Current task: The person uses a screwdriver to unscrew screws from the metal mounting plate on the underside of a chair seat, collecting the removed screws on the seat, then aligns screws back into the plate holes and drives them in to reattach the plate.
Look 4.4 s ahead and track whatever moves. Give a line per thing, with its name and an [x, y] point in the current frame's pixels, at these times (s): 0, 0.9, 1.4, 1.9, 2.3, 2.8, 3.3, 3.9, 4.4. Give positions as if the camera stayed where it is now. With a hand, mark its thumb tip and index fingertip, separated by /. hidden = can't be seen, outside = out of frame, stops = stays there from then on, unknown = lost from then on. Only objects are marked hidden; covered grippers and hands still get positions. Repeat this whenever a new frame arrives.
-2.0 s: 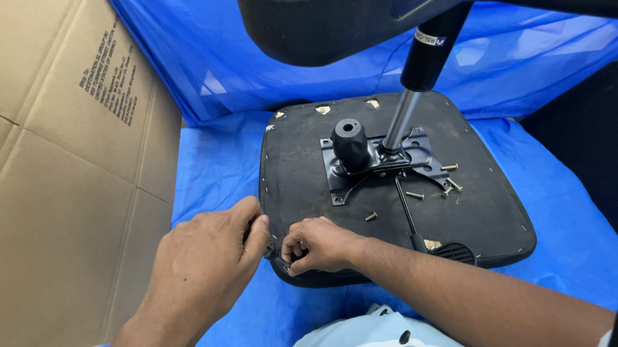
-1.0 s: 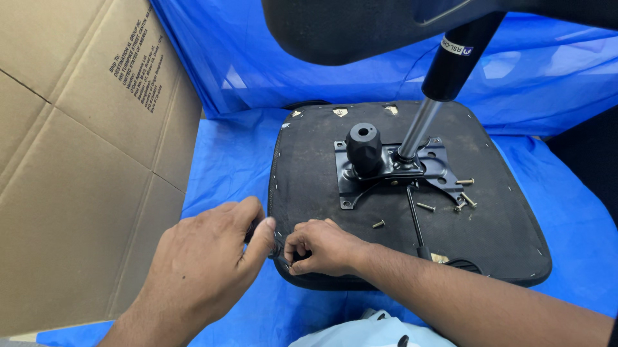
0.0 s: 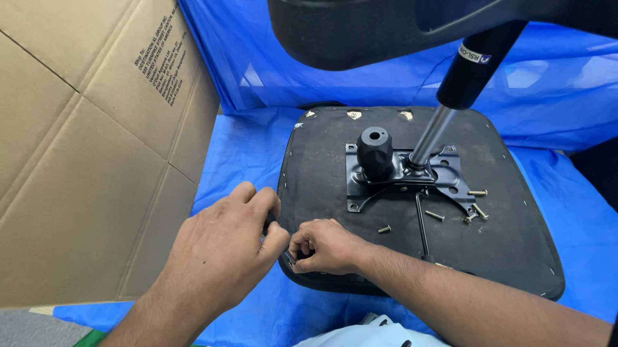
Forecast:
screwdriver with red and black handle: [270, 231] [275, 227] [280, 237] [275, 237] [280, 241] stops
left hand: [278, 220]/[267, 217] [284, 221]/[272, 213] [278, 225]/[270, 209] [274, 215]/[252, 224] [284, 218]/[268, 213] [280, 212]/[258, 226] [276, 214]/[254, 221] [280, 213]/[268, 208] [280, 214]/[272, 200]

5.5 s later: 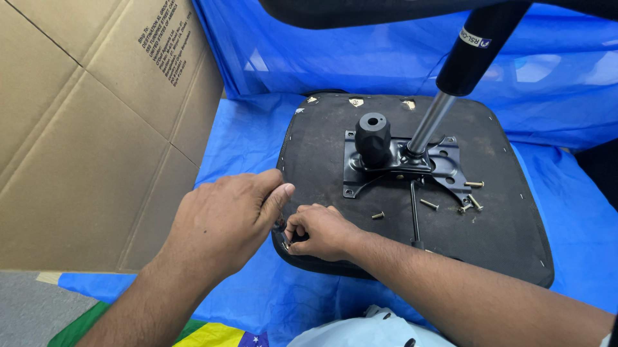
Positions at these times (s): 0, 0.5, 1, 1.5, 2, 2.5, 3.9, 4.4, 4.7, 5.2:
screwdriver with red and black handle: [277, 221] [276, 221] [274, 218] [275, 221] [271, 219] [273, 220] [269, 207] [267, 213] [265, 211] [227, 181]
left hand: [281, 193]/[263, 201] [278, 193]/[269, 188] [277, 193]/[256, 204] [271, 191]/[264, 188] [274, 191]/[267, 182] [269, 195]/[266, 182] [275, 198]/[266, 188] [270, 198]/[258, 201] [272, 188]/[259, 188] [213, 155]/[208, 160]

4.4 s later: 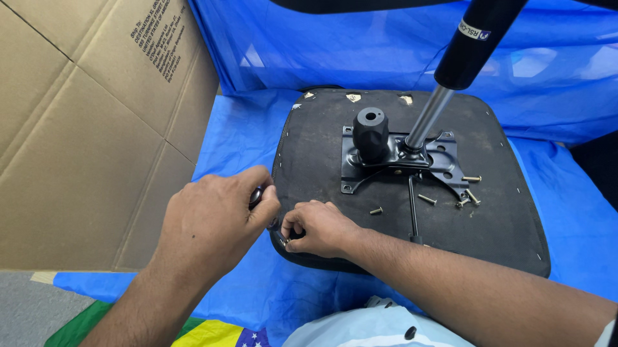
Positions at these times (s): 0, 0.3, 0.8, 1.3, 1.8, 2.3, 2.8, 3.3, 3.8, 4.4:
screwdriver with red and black handle: [265, 210] [262, 208] [223, 178] [261, 167] [265, 170] [266, 170] [267, 171] [268, 171] [274, 175] [298, 194]
short brass screw: [286, 243] [286, 241] [283, 243] hidden hidden hidden hidden hidden [296, 228] [358, 202]
left hand: [267, 195]/[255, 198] [269, 185]/[256, 185] [209, 152]/[204, 157] [247, 156]/[245, 158] [252, 158]/[250, 159] [251, 160]/[250, 161] [251, 160]/[251, 162] [252, 160]/[251, 163] [258, 168]/[256, 169] [290, 206]/[286, 195]
right hand: [289, 250]/[291, 240] [287, 252]/[292, 239] [290, 247]/[294, 241] [288, 251]/[283, 245] [282, 247]/[280, 249] [280, 246]/[286, 243] [284, 254]/[283, 254] [283, 246]/[284, 245] [301, 240]/[301, 239] [356, 208]/[359, 204]

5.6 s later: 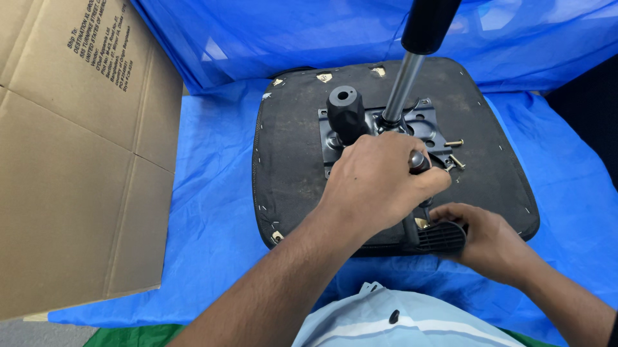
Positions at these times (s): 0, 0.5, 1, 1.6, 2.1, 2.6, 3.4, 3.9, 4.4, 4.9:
screwdriver with red and black handle: [419, 168] [425, 169] [435, 169] hidden hidden hidden hidden hidden hidden hidden
left hand: [430, 178]/[411, 193] [435, 180]/[419, 186] [445, 182]/[429, 186] [493, 195]/[479, 185] [504, 177]/[471, 189] [508, 184]/[485, 179] [504, 188]/[478, 170] [512, 176]/[483, 167] [498, 178]/[479, 177] [493, 174]/[462, 179]
right hand: [429, 250]/[428, 219] [432, 234]/[436, 225] [432, 234]/[433, 224] [437, 237]/[436, 217] [440, 241]/[435, 222] [437, 236]/[432, 213] [433, 230]/[432, 216] [432, 227]/[429, 214] [437, 227]/[428, 211] [433, 222]/[432, 216]

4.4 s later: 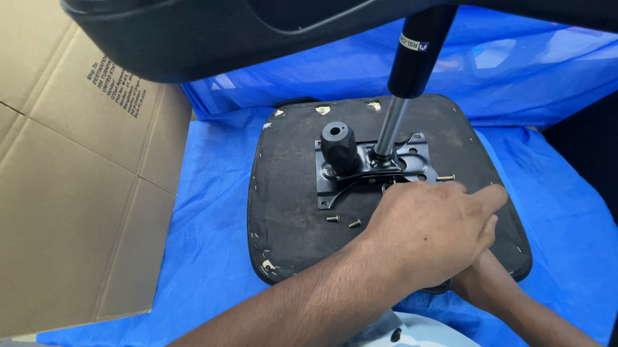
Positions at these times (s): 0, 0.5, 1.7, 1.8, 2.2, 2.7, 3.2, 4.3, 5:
screwdriver with red and black handle: hidden hidden [469, 201] [471, 201] [482, 200] [475, 205] [470, 210] [474, 222] [479, 213]
left hand: [486, 223]/[469, 218] [480, 218]/[451, 219] [485, 208]/[461, 190] [476, 209]/[473, 197] [493, 213]/[491, 194] [484, 217]/[488, 198] [490, 233]/[482, 190] [504, 239]/[487, 213] [480, 219]/[483, 220]
right hand: [432, 259]/[424, 242] [428, 255]/[427, 248] [435, 252]/[429, 240] [437, 250]/[427, 239] [430, 254]/[425, 237] [430, 255]/[431, 250] [425, 260]/[424, 250] [427, 256]/[426, 246] [423, 264]/[413, 252]

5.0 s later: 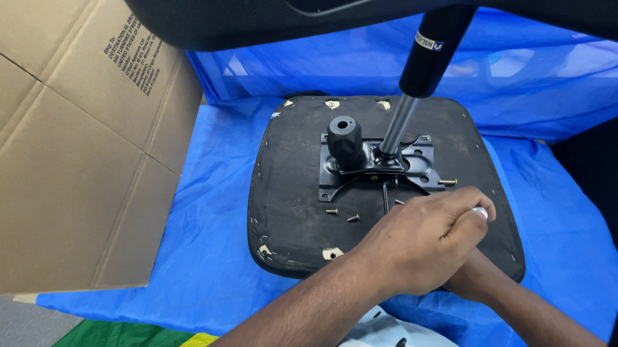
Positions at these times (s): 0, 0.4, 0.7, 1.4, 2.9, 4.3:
screwdriver with red and black handle: [478, 214] [485, 226] [482, 230] [468, 217] [466, 216] [463, 212]
left hand: [477, 219]/[481, 222] [507, 241]/[483, 230] [511, 246]/[489, 232] [474, 224]/[470, 224] [479, 234]/[476, 210] [476, 231]/[451, 211]
right hand: [418, 264]/[409, 251] [417, 259]/[414, 245] [422, 263]/[416, 250] [417, 268]/[411, 257] [430, 261]/[410, 236] [426, 263]/[408, 233]

